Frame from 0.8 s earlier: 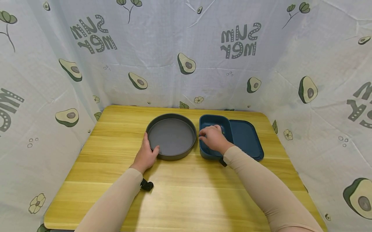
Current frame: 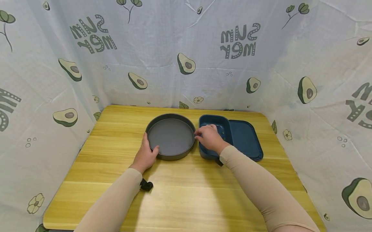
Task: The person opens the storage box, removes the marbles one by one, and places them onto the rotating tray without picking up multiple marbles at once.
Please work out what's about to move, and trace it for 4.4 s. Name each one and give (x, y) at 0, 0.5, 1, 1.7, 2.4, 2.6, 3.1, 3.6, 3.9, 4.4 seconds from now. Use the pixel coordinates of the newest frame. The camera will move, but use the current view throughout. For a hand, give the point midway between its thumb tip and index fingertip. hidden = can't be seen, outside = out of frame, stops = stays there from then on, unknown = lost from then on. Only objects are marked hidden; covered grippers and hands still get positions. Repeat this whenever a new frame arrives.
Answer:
dark blue glass marble: (195, 136) (194, 136) (192, 136) (189, 137) (180, 137) (174, 149) (174, 149) hidden hidden hidden
right hand: (201, 137) (200, 137) (199, 138) (196, 138) (186, 139) (188, 138) (211, 133) (229, 136) (230, 137) (231, 140)

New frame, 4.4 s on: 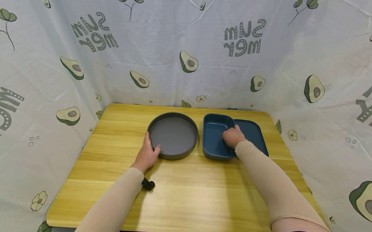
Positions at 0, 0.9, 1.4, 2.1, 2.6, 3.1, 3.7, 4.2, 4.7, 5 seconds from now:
green glass marble: hidden hidden hidden (223, 142) (217, 141) (214, 139) (207, 138) (202, 138) (196, 139) (191, 139)
right hand: (234, 140) (233, 141) (233, 142) (228, 144) (222, 141) (218, 139) (212, 137) (207, 137) (200, 137) (195, 137)

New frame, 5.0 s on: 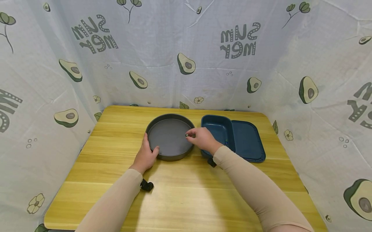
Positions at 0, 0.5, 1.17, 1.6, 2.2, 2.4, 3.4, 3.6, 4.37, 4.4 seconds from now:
green glass marble: (187, 135) (180, 136) (158, 145) stops
right hand: (193, 137) (187, 138) (189, 137) (210, 139) (231, 140) (232, 140) (232, 142) (232, 142) (229, 140) (229, 140)

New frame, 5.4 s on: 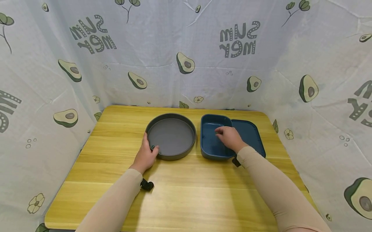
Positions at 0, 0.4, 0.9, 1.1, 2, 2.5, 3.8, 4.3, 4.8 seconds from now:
clear greenish glass marble: (216, 133) (210, 131) (203, 131) (199, 130) (180, 134) (175, 136) (160, 147) (160, 147) hidden
right hand: (223, 134) (217, 133) (209, 132) (205, 131) (186, 136) (181, 137) (222, 152) (228, 153) (229, 154)

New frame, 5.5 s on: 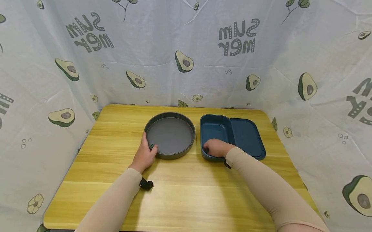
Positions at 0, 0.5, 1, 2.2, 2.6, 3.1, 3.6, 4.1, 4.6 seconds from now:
blue glass marble: hidden hidden (206, 150) (201, 135) (196, 132) (189, 132) (181, 133) (178, 134) (177, 135)
right hand: (215, 155) (213, 154) (213, 150) (207, 137) (202, 134) (195, 133) (187, 134) (183, 136) (182, 136)

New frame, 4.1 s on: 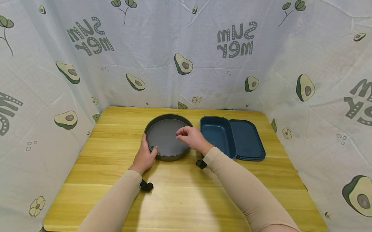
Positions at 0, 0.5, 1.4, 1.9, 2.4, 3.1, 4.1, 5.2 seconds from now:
blue glass marble: (177, 135) (176, 136) (160, 153) stops
clear glass marble: hidden hidden hidden hidden hidden hidden (202, 137) (190, 132)
right hand: (183, 137) (182, 138) (185, 135) (211, 144) (214, 155) (213, 155) (208, 140) (196, 134)

